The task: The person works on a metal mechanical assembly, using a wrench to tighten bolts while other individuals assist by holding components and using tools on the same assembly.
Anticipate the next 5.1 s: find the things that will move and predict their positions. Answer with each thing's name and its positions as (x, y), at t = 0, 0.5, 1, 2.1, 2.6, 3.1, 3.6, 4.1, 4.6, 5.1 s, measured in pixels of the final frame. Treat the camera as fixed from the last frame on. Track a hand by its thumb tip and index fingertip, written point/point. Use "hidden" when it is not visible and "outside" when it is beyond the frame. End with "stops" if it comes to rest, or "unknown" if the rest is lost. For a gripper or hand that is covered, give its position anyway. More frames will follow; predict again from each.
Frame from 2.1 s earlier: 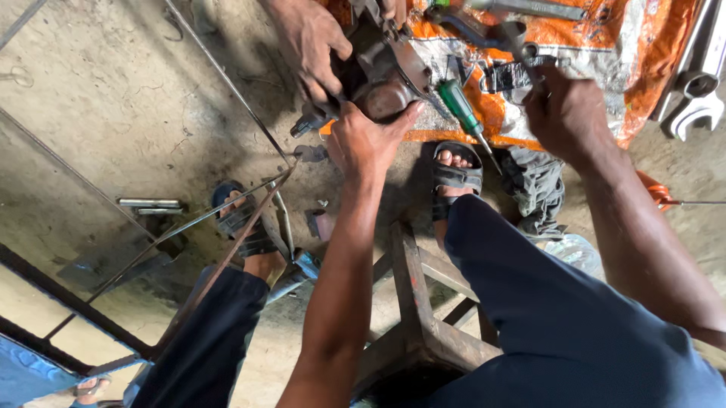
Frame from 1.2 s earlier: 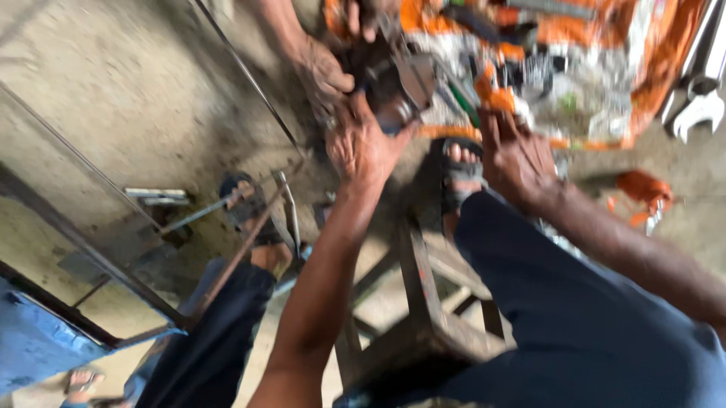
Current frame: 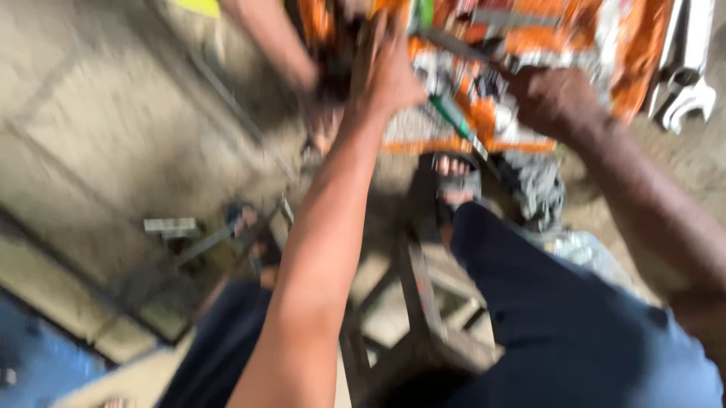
dark metal mechanical assembly: (352, 62) (354, 55) (347, 32) (357, 42) (355, 29) (359, 57) (356, 63) (360, 61) (368, 69) (364, 83)
silver offset ring wrench: (474, 54) (461, 44) (455, 21) (459, 39) (462, 30) (461, 51) (477, 55) (451, 62) (473, 73) (466, 90)
left hand: (409, 75)/(393, 5) (400, 79)/(379, 18) (398, 56)/outside (411, 73)/outside (419, 59)/outside (419, 82)/(384, 0) (426, 85)/outside (423, 86)/(392, 12) (440, 95)/(402, 20) (434, 108)/(407, 31)
right hand: (523, 92)/(506, 76) (505, 68)/(487, 34) (539, 13)/(540, 28) (513, 62)/(508, 39) (525, 73)/(530, 90) (512, 82)/(522, 80) (530, 108)/(518, 66) (491, 116)/(500, 104) (522, 124)/(503, 87) (515, 167)/(497, 130)

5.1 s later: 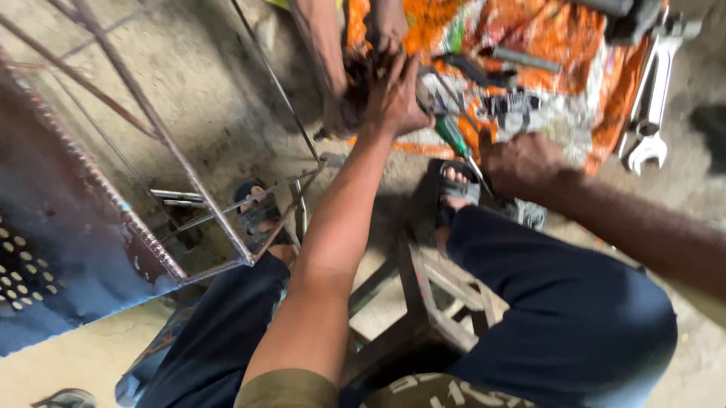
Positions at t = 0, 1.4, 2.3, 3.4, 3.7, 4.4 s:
dark metal mechanical assembly: (369, 91) (360, 88) (378, 104) (374, 76) (382, 68) (371, 62)
silver offset ring wrench: (459, 107) (471, 100) (452, 140) (474, 82) (475, 70) (479, 64)
left hand: (428, 121)/(412, 51) (427, 110)/(398, 47) (413, 136)/(404, 60) (405, 90)/(400, 38) (420, 90)/(405, 33) (406, 88)/(416, 18)
right hand: (496, 177)/(483, 144) (461, 155)/(503, 123) (468, 206)/(463, 150) (521, 118)/(488, 95) (535, 104)/(493, 77) (514, 110)/(484, 75)

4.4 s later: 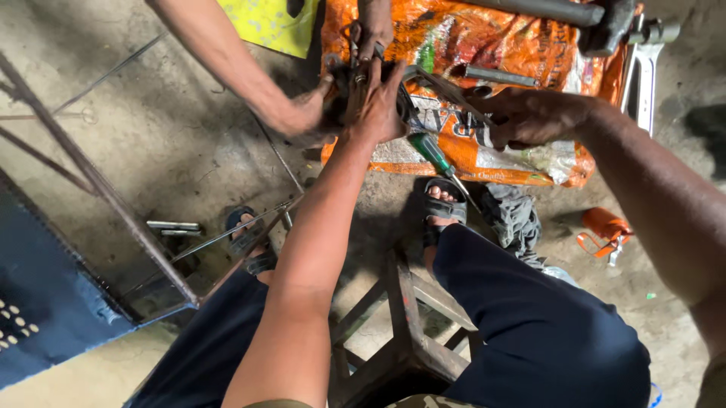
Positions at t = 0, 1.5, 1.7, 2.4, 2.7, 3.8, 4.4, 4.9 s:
dark metal mechanical assembly: (357, 96) (347, 107) (341, 111) (343, 104) (344, 109) (345, 101) stops
silver offset ring wrench: (456, 97) (438, 118) (432, 124) (432, 120) (437, 121) (443, 122) (450, 139) (450, 139)
heavy steel hammer: (579, 15) (579, 15) (579, 15) (579, 15) (579, 15) (579, 15) (583, 64) (587, 103)
left hand: (392, 118)/(397, 54) (387, 142)/(380, 65) (390, 144)/(379, 68) (385, 136)/(373, 61) (388, 138)/(376, 71) (391, 130)/(377, 67) (391, 136)/(379, 70) (389, 136)/(384, 61)
right hand: (492, 140)/(463, 106) (466, 170)/(453, 139) (462, 174)/(452, 141) (461, 174)/(454, 153) (474, 167)/(460, 147) (453, 156)/(469, 136) unknown

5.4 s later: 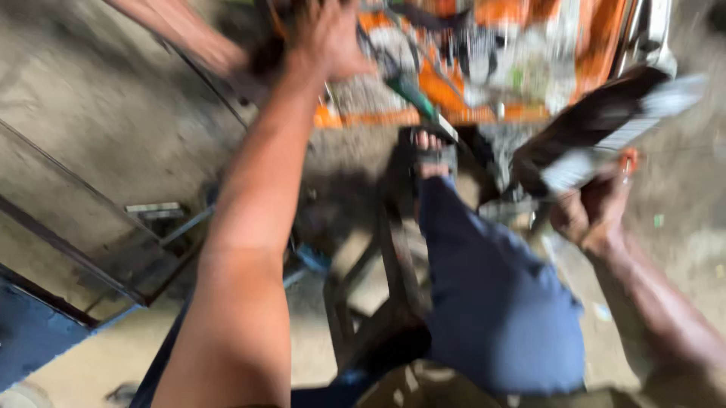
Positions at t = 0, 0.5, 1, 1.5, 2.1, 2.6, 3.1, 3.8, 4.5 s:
dark metal mechanical assembly: (318, 40) (328, 72) (332, 68) (341, 84) (334, 61) (331, 58) (336, 54) (330, 56) (336, 53)
silver offset ring wrench: (437, 70) (437, 70) (437, 70) (437, 70) (437, 70) (437, 70) (444, 43) (423, 49) (435, 82)
heavy steel hammer: (596, 142) (531, 149) (494, 165) (479, 152) (493, 138) (547, 96) (515, 62) stops
left hand: (376, 79)/outside (377, 94)/(365, 11) (390, 111)/(373, 39) (382, 87)/(376, 20) (392, 87)/(384, 2) (389, 85)/outside (377, 88)/outside stops
right hand: (531, 189)/(539, 180) (518, 181)/(531, 191) (485, 172)/(506, 173) (491, 147)/(499, 140) (484, 133)/(498, 133) (513, 122)/(532, 130) (445, 78)/(454, 76) (442, 77)/(450, 75) (427, 80)/(456, 89)

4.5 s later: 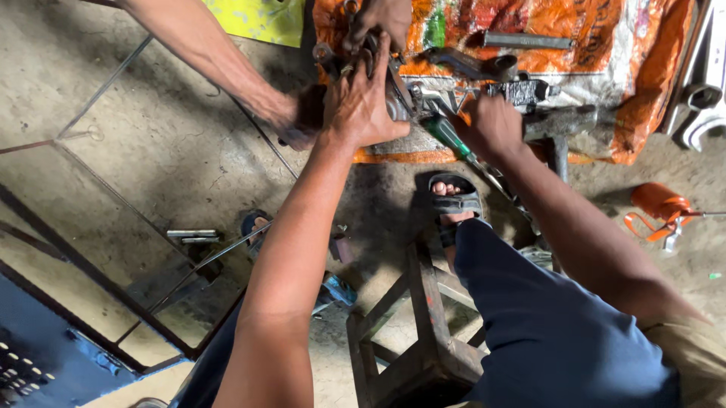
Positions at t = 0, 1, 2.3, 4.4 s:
silver offset ring wrench: (459, 125) (464, 144) stops
left hand: (398, 128)/(377, 31) (401, 128)/(380, 31) (404, 133)/(392, 36) (408, 131)/(394, 35)
right hand: (449, 119)/(476, 129) (395, 56)/(393, 48) (408, 64)/(411, 74) (481, 105)/(479, 119)

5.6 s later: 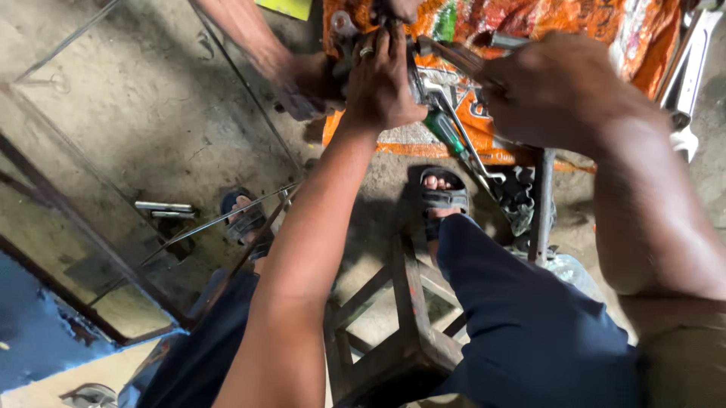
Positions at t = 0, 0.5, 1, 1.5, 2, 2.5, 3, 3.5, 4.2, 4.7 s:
dark metal mechanical assembly: (374, 73) (373, 81) (371, 78) (377, 82) (376, 76) (375, 79) (367, 77) (374, 100) (379, 101) (379, 98)
dark offset ring wrench: (471, 66) (466, 68) (476, 92) (462, 105) (461, 101) (458, 103) (461, 109) (455, 127) (456, 110) (451, 104)
left hand: (421, 106)/(392, 25) (421, 105)/(396, 22) (426, 114)/(388, 21) (424, 114)/(388, 27) (425, 113)/(385, 25) (424, 115)/(386, 29) (417, 107)/(389, 19) (417, 112)/(391, 32) (427, 129)/(392, 46) (423, 131)/(396, 50)
right hand: (490, 99)/(501, 97) (497, 89)/(516, 101) (501, 131)/(497, 115) (486, 154)/(485, 123) (484, 154)/(483, 122) (483, 152)/(479, 121) (530, 173)/(548, 171) (458, 155)/(485, 126) (464, 141)/(465, 117) (454, 136)/(464, 127)

